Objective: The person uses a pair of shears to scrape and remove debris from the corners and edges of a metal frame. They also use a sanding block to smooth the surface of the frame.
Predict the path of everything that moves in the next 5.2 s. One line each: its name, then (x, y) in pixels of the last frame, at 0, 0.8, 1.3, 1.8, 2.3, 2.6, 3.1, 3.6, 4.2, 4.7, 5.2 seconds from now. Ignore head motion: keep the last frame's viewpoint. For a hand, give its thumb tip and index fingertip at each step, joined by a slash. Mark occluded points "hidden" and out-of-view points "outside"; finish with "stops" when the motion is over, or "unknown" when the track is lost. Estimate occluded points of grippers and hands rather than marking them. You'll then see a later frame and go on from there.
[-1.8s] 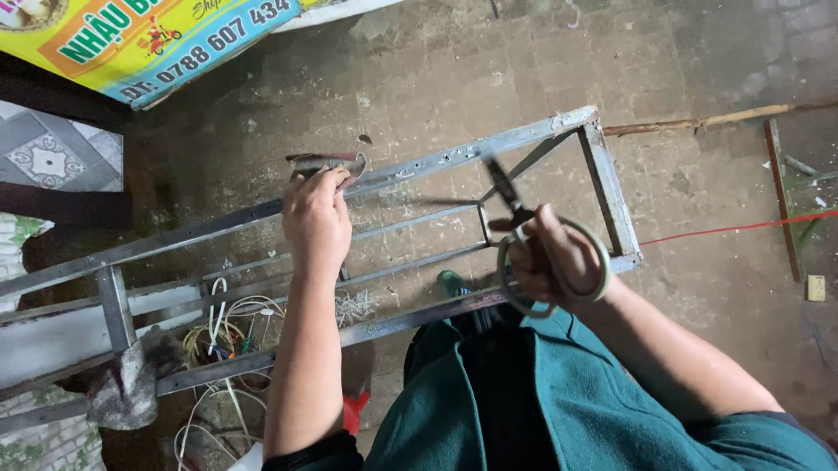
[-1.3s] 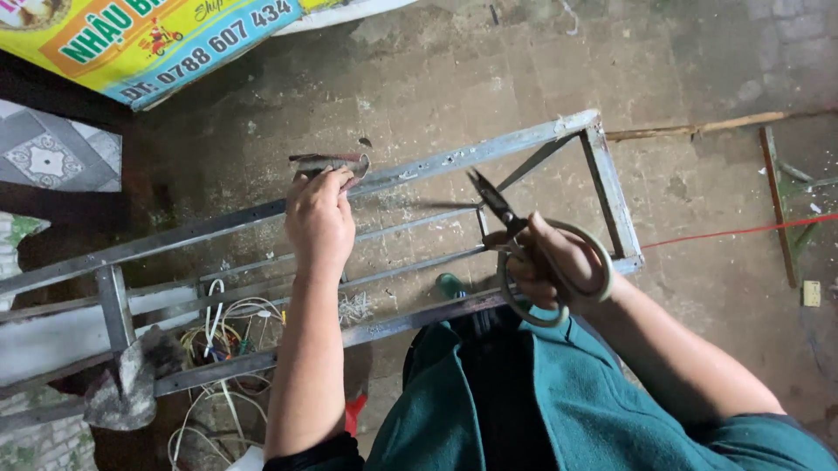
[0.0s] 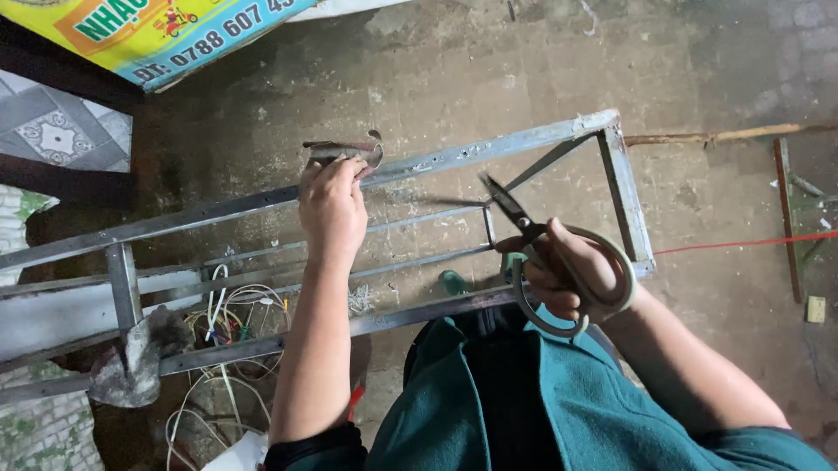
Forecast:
large shears with pale loop handles: (546, 249) (551, 226) (506, 250) (516, 237) (525, 227) (544, 218) (686, 187) (700, 179) (679, 174) (675, 164) (670, 185)
right hand: (554, 207)/(526, 255) (563, 191)/(509, 220) (509, 224)/(471, 254) (521, 208)/(478, 236) (534, 188)/(509, 215) (552, 181)/(523, 213) (657, 213)/(710, 146) (671, 227)/(691, 140) (671, 198)/(667, 150) (663, 185)/(662, 137) (659, 209)/(661, 160)

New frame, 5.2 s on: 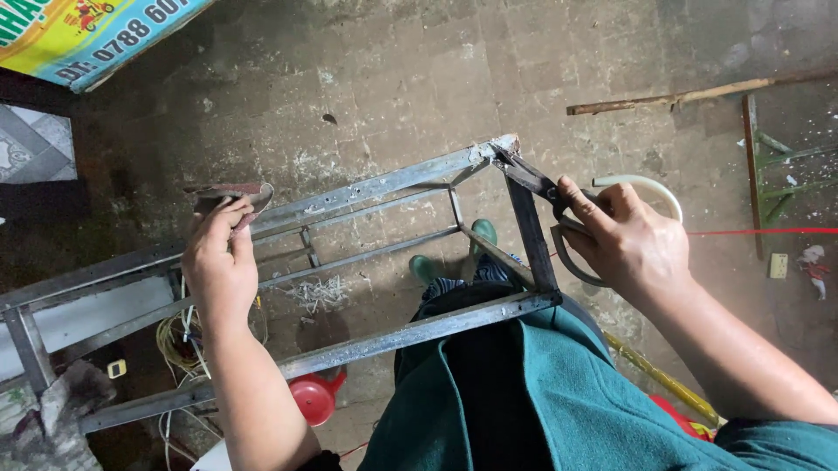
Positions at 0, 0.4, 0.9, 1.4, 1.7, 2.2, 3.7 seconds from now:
large shears with pale loop handles: (574, 209) (569, 205) (565, 210) (573, 215) (565, 210) (556, 203) (554, 195)
right hand: (565, 233)/(563, 184) (562, 225)/(559, 179) (558, 229)/(554, 185) (570, 232)/(562, 188) (559, 230)/(555, 188) (556, 224)/(548, 179) (553, 219)/(539, 172)

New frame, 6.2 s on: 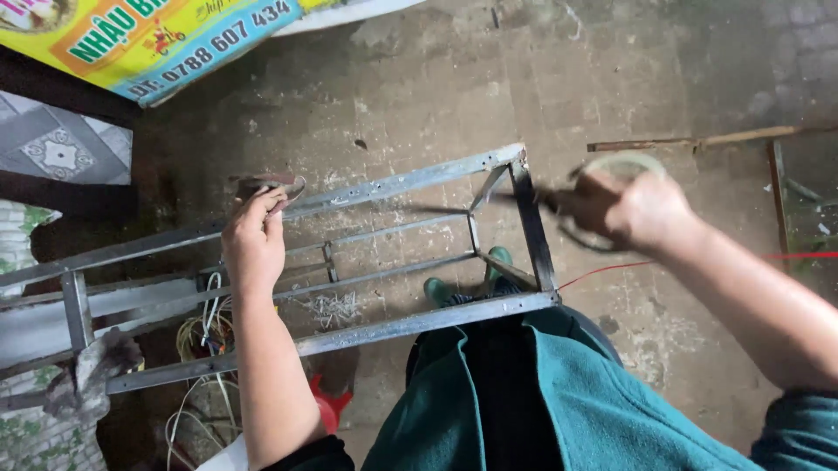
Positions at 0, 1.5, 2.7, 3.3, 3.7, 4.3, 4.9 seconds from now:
large shears with pale loop handles: (576, 201) (605, 201) (592, 208) (581, 176) (607, 194) (608, 193) (596, 205)
right hand: (569, 191)/(570, 177) (601, 233)/(598, 174) (584, 233)/(580, 183) (577, 221)/(574, 144) (604, 255)/(594, 166) (605, 216)/(593, 168) (586, 219)/(577, 176)

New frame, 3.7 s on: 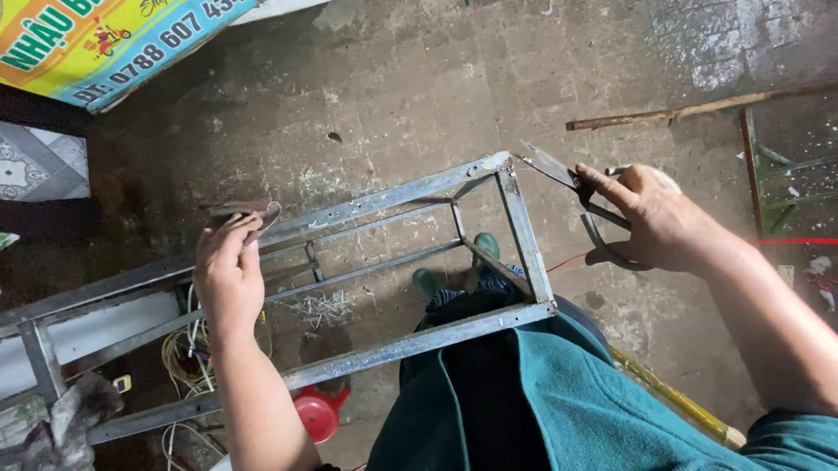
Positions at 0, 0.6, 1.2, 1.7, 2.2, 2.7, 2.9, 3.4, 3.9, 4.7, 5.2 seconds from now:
large shears with pale loop handles: (593, 196) (596, 198) (583, 212) (598, 205) (613, 224) (591, 227) (593, 226) (616, 146) (636, 104) (661, 311) (656, 327)
folded reddish sandpaper block: (241, 211) (239, 213) (240, 211) (240, 181) (476, 140) (469, 136) (435, 110) (471, 122) (569, 166) (428, 311) (503, 312)
left hand: (247, 236)/(256, 223) (244, 237)/(255, 225) (243, 234)/(255, 222) (245, 215)/(228, 172) (479, 177)/(485, 157) (496, 165)/(479, 155) (471, 130)/(464, 120) (540, 131)/(538, 136) (613, 216)/(588, 188) (481, 371)/(460, 324) (541, 387)/(530, 339)
right hand: (593, 258)/(579, 169) (593, 222)/(579, 172) (575, 227)/(563, 183) (595, 224)/(596, 184) (605, 240)/(613, 207) (588, 243)/(589, 208) (597, 238)/(590, 211) (607, 156)/(600, 130) (615, 98)/(613, 85) (684, 329)/(623, 299) (661, 334)/(618, 311)

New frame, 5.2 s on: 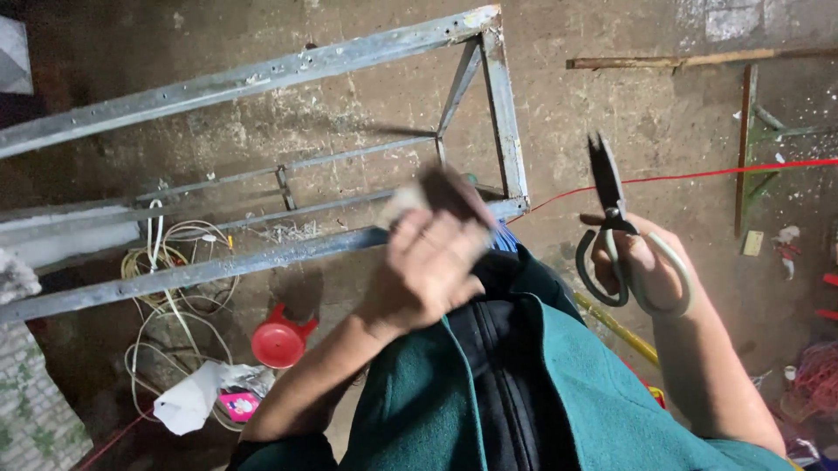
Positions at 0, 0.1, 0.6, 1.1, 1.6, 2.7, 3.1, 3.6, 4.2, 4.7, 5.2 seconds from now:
large shears with pale loop handles: (619, 233) (606, 247) (556, 273) (543, 283) (599, 257) (562, 269) (556, 275) (553, 266) (561, 275) (570, 266) (552, 247)
folded reddish sandpaper block: (452, 199) (470, 213) (372, 176) (373, 181) (375, 179) (383, 180) (390, 178) (386, 177) stops
left hand: (483, 282)/(479, 233) (486, 299)/(499, 245) (427, 240)/(391, 191) (424, 240)/(391, 196) (423, 239)/(391, 196) (426, 241)/(395, 199) (420, 240)/(393, 200) (418, 237)/(390, 199) (426, 240)/(394, 196) stops
right hand: (624, 237)/(582, 220) (621, 257)/(567, 241) (570, 244)/(571, 321) (559, 260)/(505, 299) (610, 297)/(558, 255) (549, 286)/(570, 243) (551, 285)/(556, 245) (536, 287)/(556, 231) (559, 290)/(563, 249) (537, 313)/(564, 227) (540, 265)/(557, 225)

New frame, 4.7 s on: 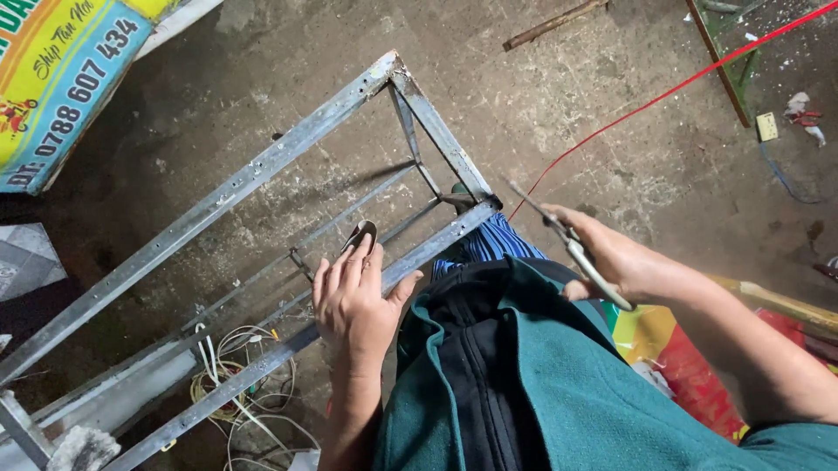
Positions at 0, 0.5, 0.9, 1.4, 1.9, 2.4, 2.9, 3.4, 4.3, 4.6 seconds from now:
large shears with pale loop handles: (571, 241) (549, 228) (552, 203) (524, 197) (541, 189) (540, 182) (539, 200) (540, 146) (562, 150) (567, 86)
folded reddish sandpaper block: (360, 237) (364, 233) (364, 236) (345, 234) (338, 242) (334, 241) (333, 238) (332, 240) (333, 239) (332, 230)
left hand: (422, 271)/(379, 245) (426, 272)/(382, 244) (418, 282)/(381, 253) (377, 255)/(358, 246) (374, 255)/(352, 249) (372, 250)/(349, 245) (373, 247)/(351, 245) (377, 247)/(352, 244) (379, 242)/(357, 235) (379, 227)/(361, 223)
right hand: (560, 296)/(550, 207) (546, 248)/(543, 207) (541, 230)/(537, 172) (523, 221)/(511, 173) (542, 197)/(519, 168) (538, 202)/(518, 164) (537, 210)/(514, 180) (555, 164)/(513, 130) (565, 156)/(529, 140) (569, 121)/(546, 82)

